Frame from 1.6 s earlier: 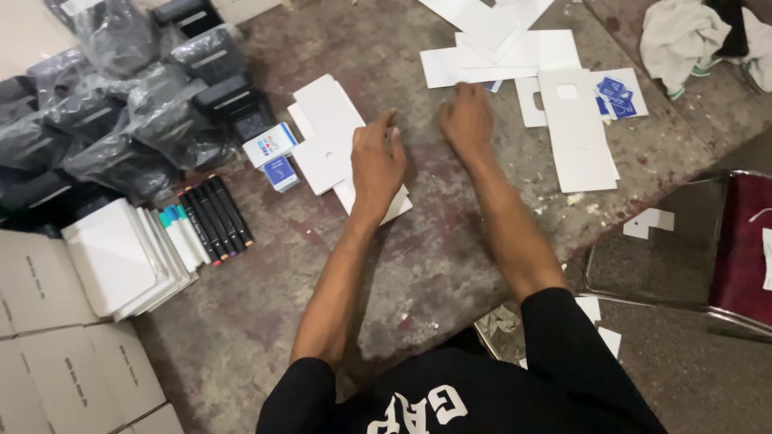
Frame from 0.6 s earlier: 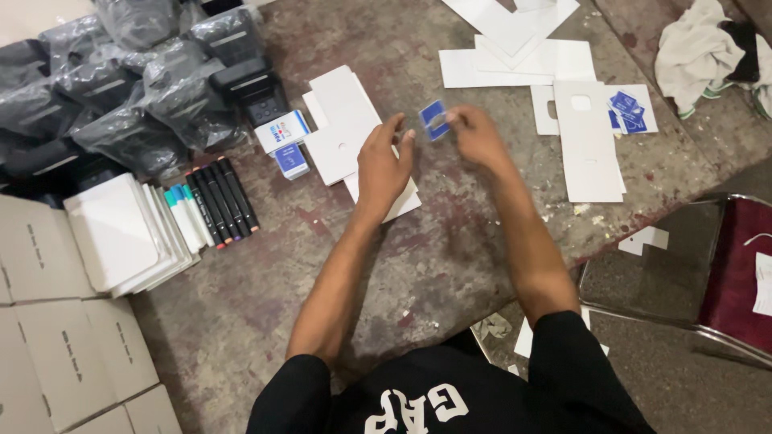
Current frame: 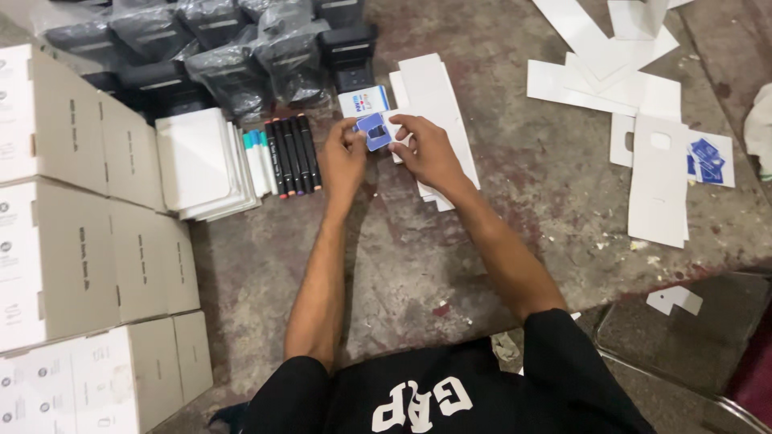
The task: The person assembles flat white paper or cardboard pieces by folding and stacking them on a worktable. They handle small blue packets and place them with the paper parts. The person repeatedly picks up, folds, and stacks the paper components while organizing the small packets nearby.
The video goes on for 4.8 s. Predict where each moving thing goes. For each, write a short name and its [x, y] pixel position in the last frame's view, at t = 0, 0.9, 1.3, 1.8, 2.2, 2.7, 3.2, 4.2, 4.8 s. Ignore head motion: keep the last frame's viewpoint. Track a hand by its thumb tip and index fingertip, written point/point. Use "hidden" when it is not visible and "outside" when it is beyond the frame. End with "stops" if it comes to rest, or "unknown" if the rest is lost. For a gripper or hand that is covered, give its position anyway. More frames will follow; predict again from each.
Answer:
small blue SIM card: [374, 131] [367, 133] [368, 134] [370, 132] [358, 135] stops
bunch of white cardboard inserts with cutouts: [659, 181] [659, 181] [659, 181] [659, 181] [659, 181] [659, 181] [670, 188] [687, 156] [596, 149]
left hand: [360, 133]/[354, 121] [355, 135]/[351, 121] [355, 136]/[350, 122] [366, 134]/[357, 121] [433, 125]/[428, 110] [542, 147]/[541, 130] [571, 170]/[571, 154] [563, 169]/[556, 152] [576, 159]/[576, 127]
right hand: [392, 148]/[392, 120] [377, 149]/[379, 131] [377, 150]/[382, 132] [384, 150]/[385, 131] [445, 138]/[451, 124] [613, 165]/[651, 152] [644, 191]/[708, 186] [660, 166]/[709, 153] [581, 166]/[612, 142]

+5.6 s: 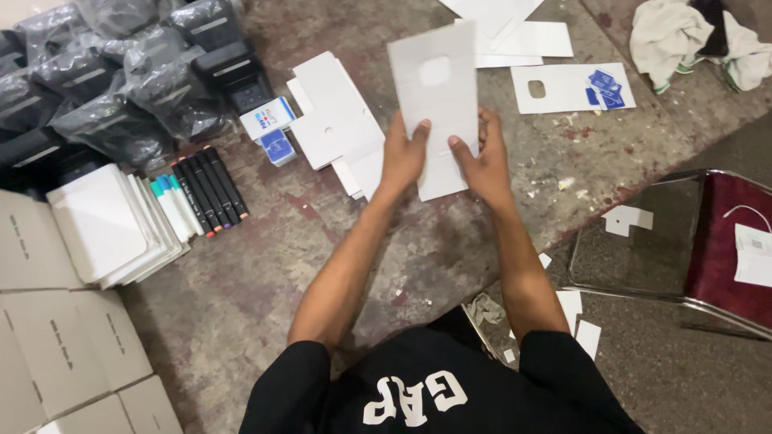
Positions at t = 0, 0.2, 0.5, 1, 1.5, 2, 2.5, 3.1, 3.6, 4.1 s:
bunch of white cardboard inserts with cutouts: [439, 111] [389, 109] [346, 120] [339, 128] [338, 131] [347, 124] stops
white cardboard insert with cutout: [572, 88] [572, 88] [572, 88] [572, 88] [572, 88] [572, 88] [572, 86] [496, 146] [483, 146] [426, 129]
left hand: [424, 122]/[420, 107] [373, 121]/[361, 105] [324, 128]/[304, 112] [320, 134]/[298, 119] [321, 138]/[300, 124] [325, 134]/[304, 119] [381, 119]/[364, 100] [455, 160]/[446, 141] [479, 160]/[480, 142] [418, 145]/[409, 127]
right hand: [454, 139]/[471, 111] [412, 137]/[425, 104] [364, 132]/[374, 102] [360, 140]/[370, 108] [359, 145]/[370, 115] [389, 127]/[405, 105] [495, 105]/[525, 86] [465, 204]/[467, 170] [467, 228]/[475, 200] [448, 181]/[452, 159]

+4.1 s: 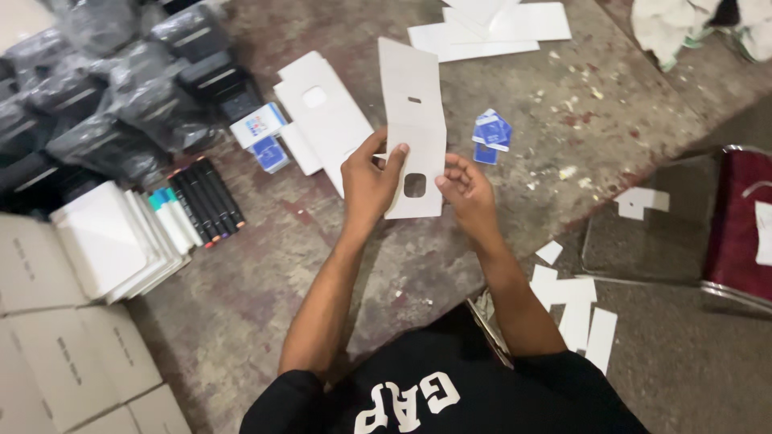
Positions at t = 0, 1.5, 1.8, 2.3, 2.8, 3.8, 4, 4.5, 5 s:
white cardboard insert with cutout: [413, 129] [336, 125] [330, 117] stops
bunch of small blue SIM cards: [490, 135] [477, 130] [492, 132] [482, 135] [481, 140] [302, 151] [245, 167] [193, 178] [198, 174]
left hand: [403, 147]/[393, 128] [382, 146]/[359, 124] [461, 159]/[448, 141] [478, 167]/[461, 141] [477, 172]/[462, 147] [316, 148]/[335, 131] [286, 158]/[296, 143] [260, 168]/[261, 155] [255, 168]/[254, 155]
right hand: [440, 180]/[443, 157] [465, 135]/[474, 120] [490, 142]/[515, 120] [482, 155]/[499, 136] [480, 156]/[494, 138] [340, 138]/[336, 123] [299, 149]/[293, 136] [271, 156]/[266, 139] [277, 148]/[275, 141]

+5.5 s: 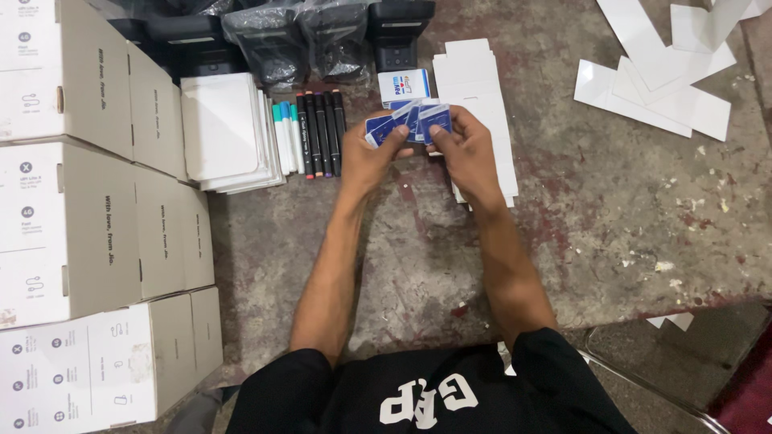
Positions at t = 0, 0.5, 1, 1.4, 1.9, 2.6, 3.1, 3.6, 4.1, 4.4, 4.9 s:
bunch of small blue SIM cards: [409, 123] [412, 127] [415, 135] [419, 125] [410, 131] [419, 146] [419, 156] [417, 157] [425, 117] [407, 106] [405, 106]
left hand: [404, 125]/[402, 114] [408, 129]/[405, 122] [406, 144]/[406, 136] [404, 131]/[412, 110] [402, 125]/[422, 119] [413, 131]/[429, 122] [413, 145]/[417, 120] [411, 149]/[415, 122] [376, 110]/[387, 107] [375, 118]/[369, 103] [390, 130]/[384, 108]
right hand: [434, 125]/[430, 111] [432, 127]/[429, 111] [439, 133]/[435, 115] [428, 129]/[424, 117] [407, 161]/[425, 105] [418, 171]/[419, 119] [412, 185]/[416, 133] [414, 184]/[413, 134] [423, 140]/[420, 102] [411, 123]/[401, 86] [411, 123]/[402, 89]

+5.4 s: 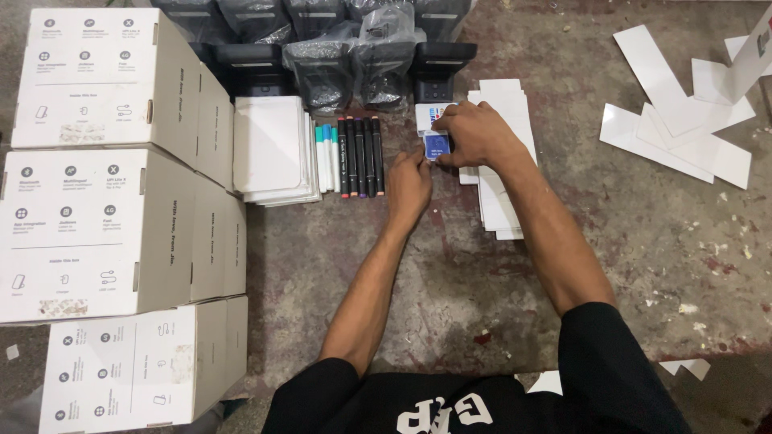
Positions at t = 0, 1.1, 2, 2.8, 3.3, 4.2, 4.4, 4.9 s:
plain white cardboard strip: [653, 151] [653, 151] [637, 205] [611, 225] [579, 167] [508, 160] stops
left hand: [426, 160]/[424, 142] [439, 174]/[440, 144] [580, 236]/[588, 214] [595, 260]/[580, 226] [534, 213]/[532, 189] [491, 180]/[471, 151] stops
right hand: [442, 161]/[438, 130] [564, 153]/[580, 138] [585, 211]/[596, 210] [594, 239]/[619, 234] [573, 182]/[589, 167] [511, 169]/[528, 143] [510, 170]/[526, 144] [518, 164]/[530, 143]

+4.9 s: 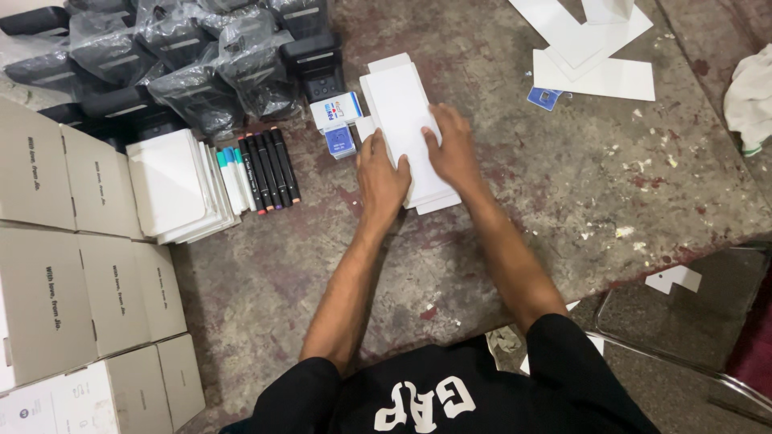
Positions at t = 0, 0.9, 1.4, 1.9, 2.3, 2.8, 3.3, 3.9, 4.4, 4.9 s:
small blue SIM card: [543, 98] [505, 140] [502, 148] [405, 130] [334, 137] stops
plain white cardboard strip: [594, 76] [594, 76] [594, 76] [594, 76] [594, 76] [594, 76] [594, 76] [594, 76] [592, 80] [557, 104]
left hand: [403, 158]/[376, 130] [479, 175]/[468, 146] [455, 178]/[445, 154] [393, 164]/[372, 136] [335, 157]/[323, 138] [333, 159]/[325, 143] [335, 157]/[325, 142] [372, 147]/[354, 123] [477, 153]/[468, 126] [502, 164]/[497, 141]
right hand: [426, 130]/[432, 107] [512, 138]/[514, 118] [505, 153]/[514, 134] [417, 130]/[420, 126] [350, 137]/[349, 126] [351, 140]/[346, 131] [353, 142]/[348, 133] [377, 133]/[377, 119] [507, 95]/[534, 70] [518, 129]/[534, 109]

